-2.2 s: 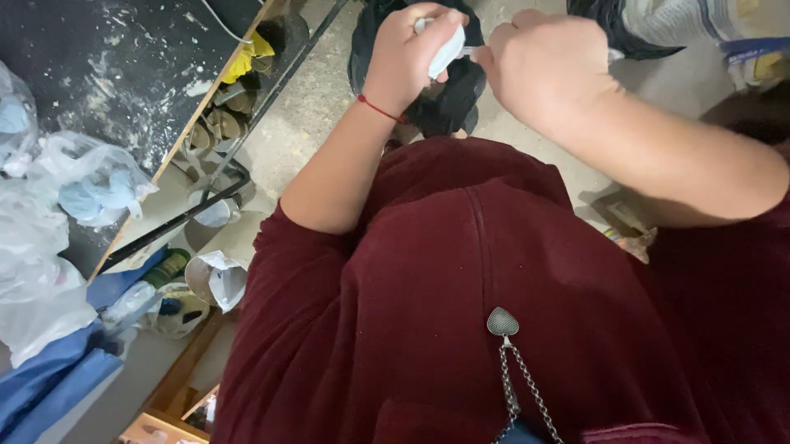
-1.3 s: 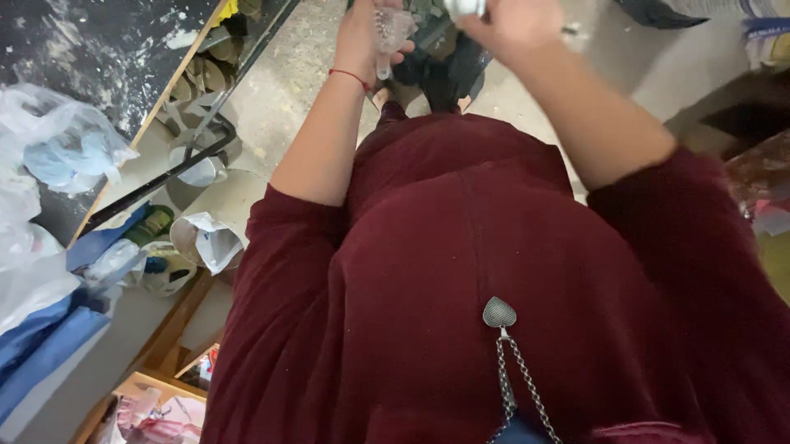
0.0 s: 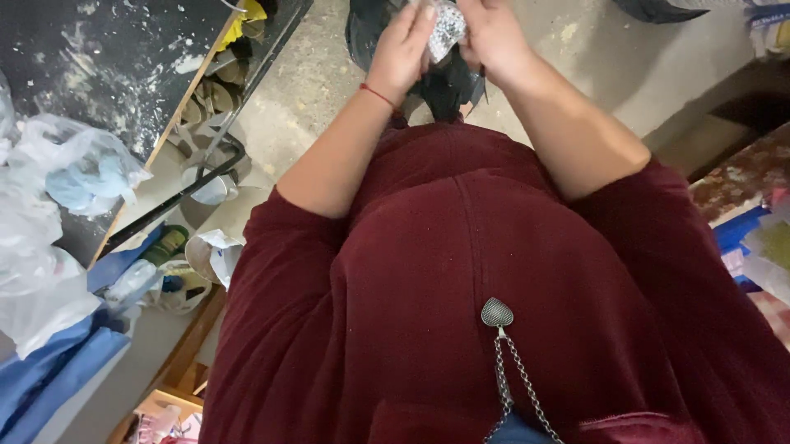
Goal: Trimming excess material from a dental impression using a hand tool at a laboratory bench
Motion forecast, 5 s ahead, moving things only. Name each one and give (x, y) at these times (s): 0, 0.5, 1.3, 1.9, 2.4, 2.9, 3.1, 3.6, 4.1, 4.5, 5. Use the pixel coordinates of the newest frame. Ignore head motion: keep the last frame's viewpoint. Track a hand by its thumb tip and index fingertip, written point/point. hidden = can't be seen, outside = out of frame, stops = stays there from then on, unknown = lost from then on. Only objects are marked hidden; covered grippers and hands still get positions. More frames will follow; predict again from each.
light blue dental cast: (105, 178) (105, 178) (105, 178) (105, 178) (105, 178) (105, 178) (105, 178) (105, 178) (105, 178) (105, 178) (7, 180)
plaster knife: (444, 32) (451, 23) outside outside hidden hidden hidden (418, 32) outside outside outside
clear perforated impression tray: (444, 27) (418, 11) outside outside hidden hidden hidden hidden hidden hidden hidden
left hand: (428, 9)/(437, 12) (424, 18)/outside outside outside (446, 29)/(443, 1) (466, 9)/outside (447, 19)/outside (320, 217)/(304, 206) (264, 270)/(251, 263) (119, 213)/(82, 198) (37, 193)/outside
right hand: outside/(460, 30) (447, 44)/(445, 20) outside outside unknown

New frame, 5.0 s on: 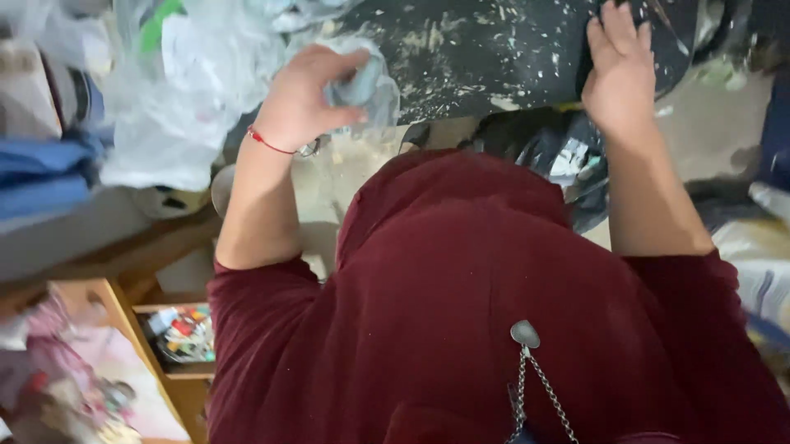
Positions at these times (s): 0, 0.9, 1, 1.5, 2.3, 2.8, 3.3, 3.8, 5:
light blue dental cast: (358, 84) (524, 11) (520, 11) (511, 32) (497, 48) (459, 61) (460, 58) (468, 25) (519, 52)
plaster knife: (663, 19) (537, 32) (532, 36) (532, 51) (531, 73) hidden hidden hidden hidden
clear U-shaped impression tray: hidden hidden hidden hidden hidden hidden (608, 84) (537, 51) (509, 100)
white U-shaped impression material: hidden hidden hidden hidden hidden hidden (602, 78) (533, 43) (509, 96)
left hand: (371, 110)/(372, 60) (535, 50)/outside (533, 52)/outside (514, 42)/(531, 6) (513, 79)/(520, 27) (459, 83)/(479, 17) (459, 91)/(484, 15) (470, 61)/outside (493, 69)/(543, 18)
right hand: (593, 59)/(592, 19) (538, 41)/(541, 14) (536, 42)/(539, 16) (533, 35)/(524, 19) (525, 53)/(510, 49) (590, 54)/(570, 58) (649, 42)/(604, 61) (555, 48)/(555, 44) (522, 82)/(543, 106)

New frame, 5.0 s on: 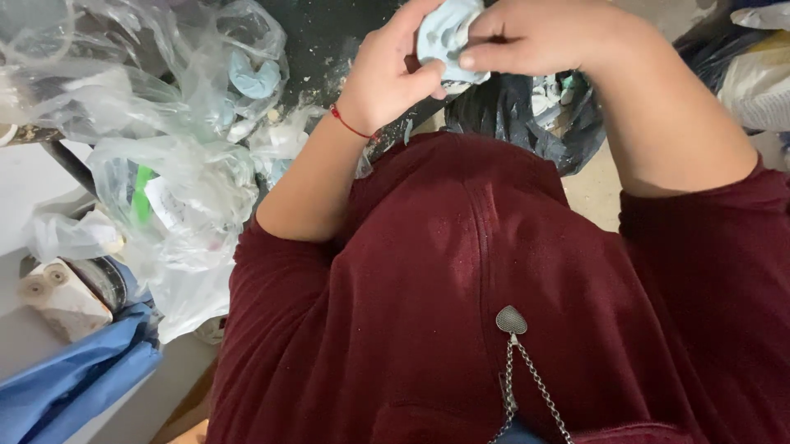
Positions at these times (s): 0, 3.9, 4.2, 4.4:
light blue dental cast: (447, 39) hidden (302, 33) (302, 33)
black bin bag: (543, 111) (543, 111) (560, 137) (556, 138)
left hand: (433, 67)/(451, 1) (537, 138)/(537, 152) (573, 121)/(570, 125) (552, 139)/(558, 121)
right hand: (464, 62)/(495, 70) (727, 144)/(687, 151) (666, 174)/(646, 173) (583, 167)/(584, 160)

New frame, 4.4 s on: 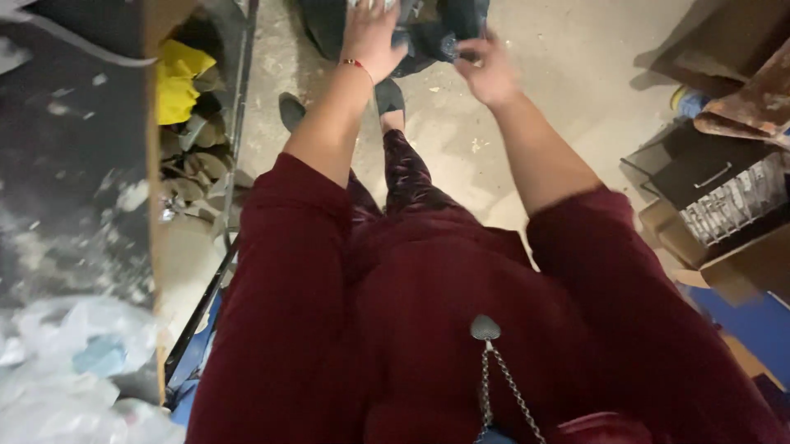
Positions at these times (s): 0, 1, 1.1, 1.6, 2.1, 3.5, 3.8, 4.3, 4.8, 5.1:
plaster knife: hidden hidden hidden hidden hidden (465, 142) (425, 149) (403, 134) hidden hidden
clear U-shaped impression tray: hidden hidden hidden outside outside (407, 158) (367, 142) (352, 133) (339, 112) (327, 109)
white U-shaped impression material: hidden hidden hidden outside outside (411, 152) (373, 130) (361, 116) (439, 61) (411, 30)
black bin bag: (413, 27) (412, 27) (405, 10) (379, 11) stops
left hand: (399, 46)/(394, 13) (329, 37)/outside (337, 50)/outside (33, 94)/outside outside (447, 170)/(435, 188) (406, 141)/(424, 135) (345, 107)/(424, 91) (278, 92)/(377, 74) (265, 41)/(366, 82)
right hand: (456, 58)/(455, 47) (483, 34)/outside (477, 24)/outside outside unknown

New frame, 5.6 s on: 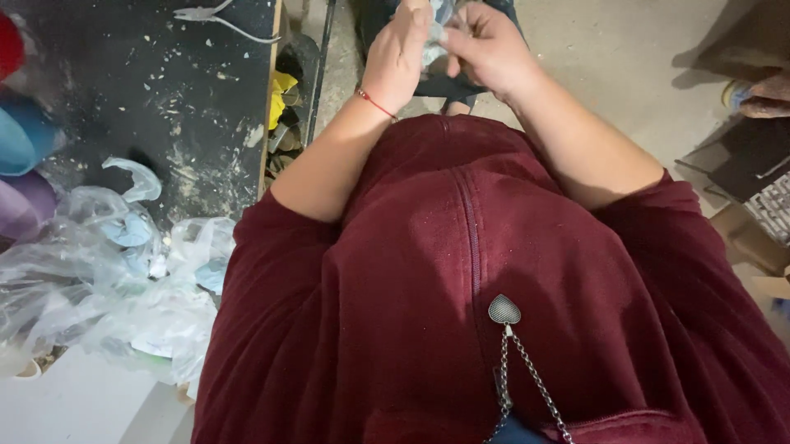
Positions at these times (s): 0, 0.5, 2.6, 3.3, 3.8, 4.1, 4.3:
plaster knife: hidden (531, 2) hidden outside (397, 96) (218, 119) (206, 132)
clear U-shaped impression tray: (437, 31) (487, 32) hidden hidden hidden hidden hidden
left hand: (419, 14)/(427, 21) (489, 57)/(479, 31) outside (453, 141)/(431, 126) (401, 247)/(382, 242) (296, 243)/(279, 237) (215, 207)/(201, 203)
right hand: (438, 32)/(451, 40) (508, 20)/(500, 2) unknown

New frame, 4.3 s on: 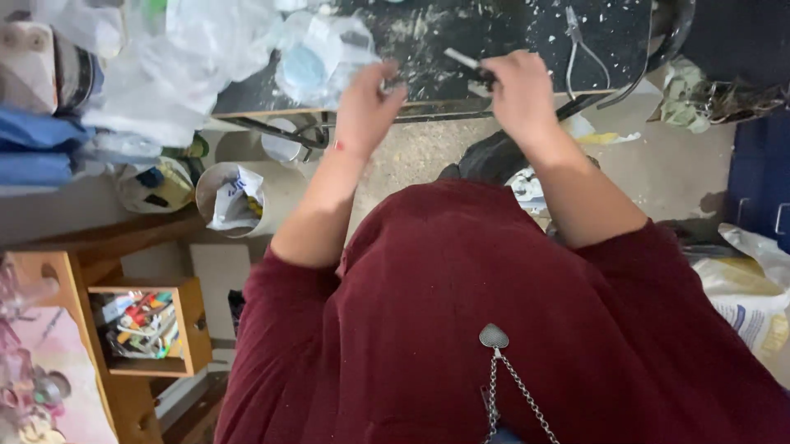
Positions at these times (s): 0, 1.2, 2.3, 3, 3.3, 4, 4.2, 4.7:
light blue dental cast: hidden outside (654, 299) (685, 273) (671, 245) (658, 233) (664, 232) (653, 221)
metal cutting pliers: (580, 49) (562, 86) (670, 362) (680, 318) (663, 288) (646, 272) (635, 266) (680, 293)
left hand: (406, 86)/(400, 69) (433, 11)/outside (605, 290)/(674, 270) (633, 267)/(694, 242) (623, 267)/(695, 232) (615, 242)/(677, 217) (615, 234)/(677, 220) (609, 216)/(659, 204)
right hand: (503, 79)/(482, 63) (557, 118)/(566, 107) (631, 387)/(670, 348) (659, 330)/(671, 323) (637, 312)/(651, 305) (626, 302)/(628, 303) (604, 295)/(615, 295) (663, 330)/(671, 315)

